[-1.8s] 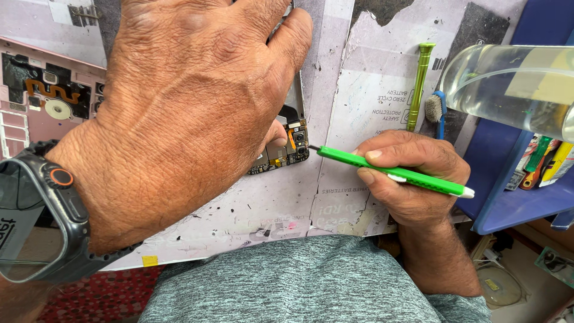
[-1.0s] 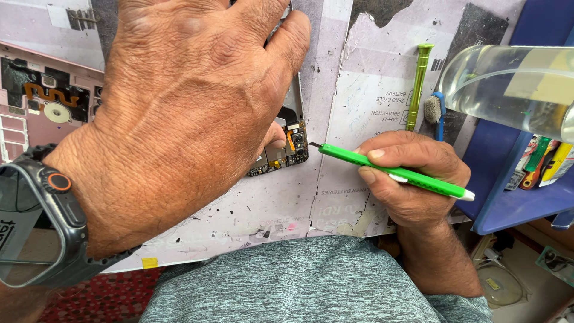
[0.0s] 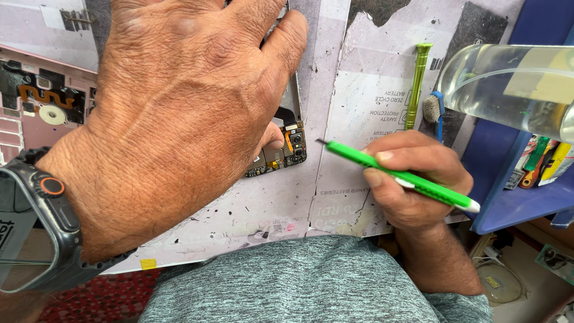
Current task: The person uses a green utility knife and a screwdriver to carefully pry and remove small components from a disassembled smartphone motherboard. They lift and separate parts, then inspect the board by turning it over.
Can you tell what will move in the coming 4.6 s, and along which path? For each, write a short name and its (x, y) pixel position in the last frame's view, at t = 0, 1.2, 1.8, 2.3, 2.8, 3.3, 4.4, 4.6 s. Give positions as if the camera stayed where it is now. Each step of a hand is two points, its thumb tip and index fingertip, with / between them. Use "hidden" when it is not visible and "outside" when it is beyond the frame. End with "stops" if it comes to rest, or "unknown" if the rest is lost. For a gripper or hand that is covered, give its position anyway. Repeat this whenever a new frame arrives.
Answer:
green utility knife: (398, 176) (389, 110) (389, 110) (389, 110) (389, 110) (389, 110) (389, 110) (404, 133)
left hand: (267, 128)/(275, 31) (274, 132)/(281, 32) (267, 119)/(270, 34) (271, 123)/(280, 26) (270, 117)/(279, 28) (272, 120)/(282, 30) (276, 128)/(283, 27) (279, 131)/(285, 27)
right hand: (371, 163)/(388, 155) (326, 162)/(334, 154) (309, 152)/(313, 150) (314, 151)/(317, 150) (312, 153)/(315, 152) (320, 171)/(319, 154) (365, 126)/(390, 100) (381, 132)/(392, 102)

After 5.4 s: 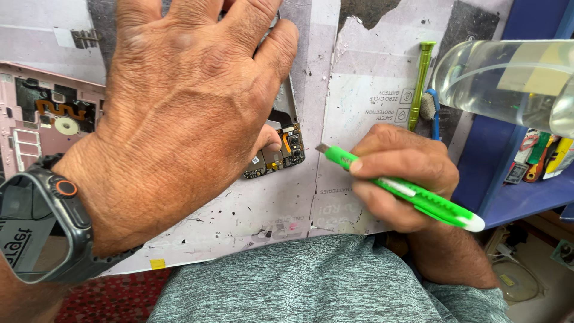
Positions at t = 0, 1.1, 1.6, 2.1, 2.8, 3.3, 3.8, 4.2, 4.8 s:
green utility knife: (399, 188) (385, 178) (387, 179) (386, 180) (384, 181) (397, 176) (391, 111) stops
opened smartphone with exposed motherboard: (277, 117) (279, 115) (280, 114) (280, 115) (281, 115) (278, 119) (271, 105) (259, 130) (287, 150)
left hand: (275, 132)/(277, 34) (281, 135)/(280, 31) (281, 134)/(274, 34) (276, 132)/(276, 34) (276, 133)/(278, 32) (274, 136)/(276, 34) (278, 139)/(276, 36) (272, 141)/(257, 68) (262, 209)/(322, 143)
right hand: (360, 184)/(359, 164) (342, 172)/(358, 159) (340, 168)/(360, 158) (339, 167)/(359, 159) (339, 167)/(358, 159) (352, 159)/(375, 150) (287, 207)/(332, 161) (259, 185)/(300, 134) (322, 176)/(348, 138)

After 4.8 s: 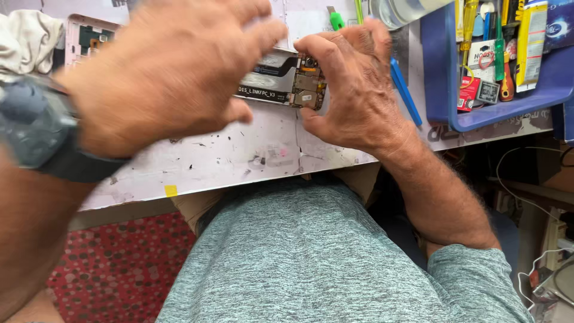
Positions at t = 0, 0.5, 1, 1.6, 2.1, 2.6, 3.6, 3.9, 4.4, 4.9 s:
opened smartphone with exposed motherboard: (265, 75) (282, 66) (278, 90) (266, 89) (262, 91) (265, 94) (262, 94) (262, 98) stops
left hand: (247, 114)/(272, 32) (267, 112)/(272, 12) (270, 110)/(250, 30) (249, 104)/(244, 41) (247, 106)/(245, 42) (236, 106)/(243, 51) (229, 85)/(235, 78) (232, 104)/(231, 88) (230, 127)/(240, 102) (224, 136)/(242, 104)
right hand: (305, 107)/(302, 43) (311, 101)/outside (304, 81)/(293, 37) (299, 77)/(302, 33) (355, 44)/(368, 19) (345, 49)/(354, 23) (292, 96)/(286, 79) (298, 108)/(286, 89) (290, 108)/(284, 91) (292, 109)/(282, 93)

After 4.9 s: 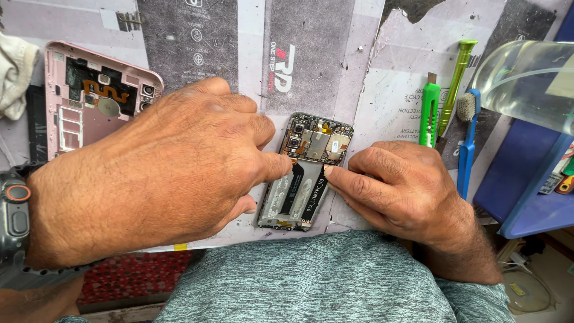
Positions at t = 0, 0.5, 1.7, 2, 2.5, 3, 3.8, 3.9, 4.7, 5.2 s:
green utility knife: (429, 121) (429, 121) (429, 121) (429, 121) (429, 121) (429, 121) (438, 169) (449, 182) (366, 149) (366, 147)
opened smartphone with exposed motherboard: (305, 172) (307, 172) (307, 176) (304, 176) (321, 181) (315, 162) (324, 147) (321, 146) (330, 131) (329, 130)
left hand: (252, 212)/(279, 169) (245, 198)/(273, 172) (251, 220)/(249, 217) (269, 238)/(258, 229) (301, 243)/(267, 192) (317, 171)/(330, 153) (323, 155)/(319, 133) (317, 148)/(307, 131) (313, 141)/(307, 120) (314, 143)/(305, 120)
right hand: (336, 184)/(332, 172) (334, 184)/(332, 170) (315, 168)/(341, 121) (319, 162)/(346, 124) (350, 172)/(374, 119) (434, 140)/(469, 122) (414, 150)/(435, 122) (420, 154)/(434, 135) (359, 162)/(362, 124) (359, 161)/(367, 120)

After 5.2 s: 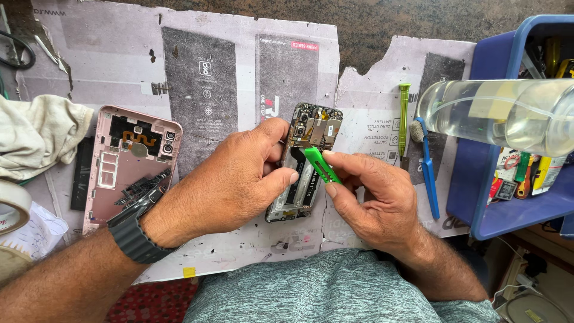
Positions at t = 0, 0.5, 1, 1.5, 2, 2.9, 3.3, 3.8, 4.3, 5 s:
green utility knife: (326, 172) (410, 234) (362, 190) (358, 193) (365, 171) (366, 164) (365, 166) (403, 193) (389, 196) (381, 198)
left hand: (291, 175)/(282, 158) (298, 164)/(279, 166) (295, 169)/(277, 163) (293, 168)/(277, 161) (292, 166)/(278, 157) (292, 165)/(288, 154) (292, 166)/(287, 157) (289, 167)/(291, 154) (287, 168)/(298, 153) (289, 169)/(290, 157)
right hand: (332, 188)/(332, 154) (383, 231)/(390, 182) (337, 178)/(338, 160) (333, 181)/(334, 163) (347, 176)/(343, 151) (355, 174)/(348, 148) (354, 176)/(347, 150) (375, 192)/(394, 164) (361, 193)/(364, 177) (354, 189)/(348, 175)

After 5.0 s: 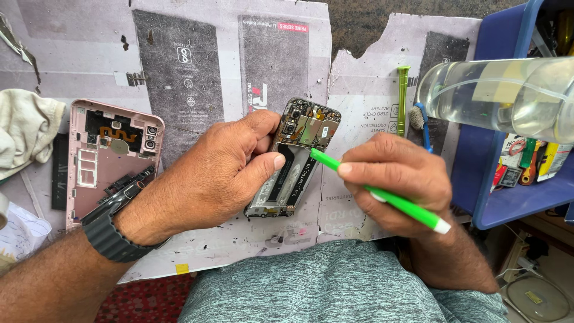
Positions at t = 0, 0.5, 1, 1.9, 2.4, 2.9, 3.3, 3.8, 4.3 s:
green utility knife: (378, 190) (376, 198) (424, 160) (420, 139) (419, 162) (419, 145) (414, 141) (403, 118) (385, 113)
opened smartphone with exposed motherboard: (292, 159) (294, 157) (294, 165) (296, 169) (300, 176) (299, 176) (299, 177) (300, 178) (297, 182)
left hand: (279, 160)/(281, 146) (278, 161)/(279, 147) (278, 164)/(283, 156) (273, 172)/(300, 145) (272, 176)/(304, 152) (271, 177)/(304, 153) (273, 178)/(304, 151) (279, 176)/(304, 141) (284, 178)/(309, 116)
right hand: (350, 179)/(342, 166) (344, 185)/(347, 175) (389, 157)/(397, 136) (401, 150)/(394, 132) (385, 165)/(393, 138) (390, 152)/(386, 131) (387, 151)/(383, 131) (391, 128)/(378, 114) (379, 120)/(363, 112)

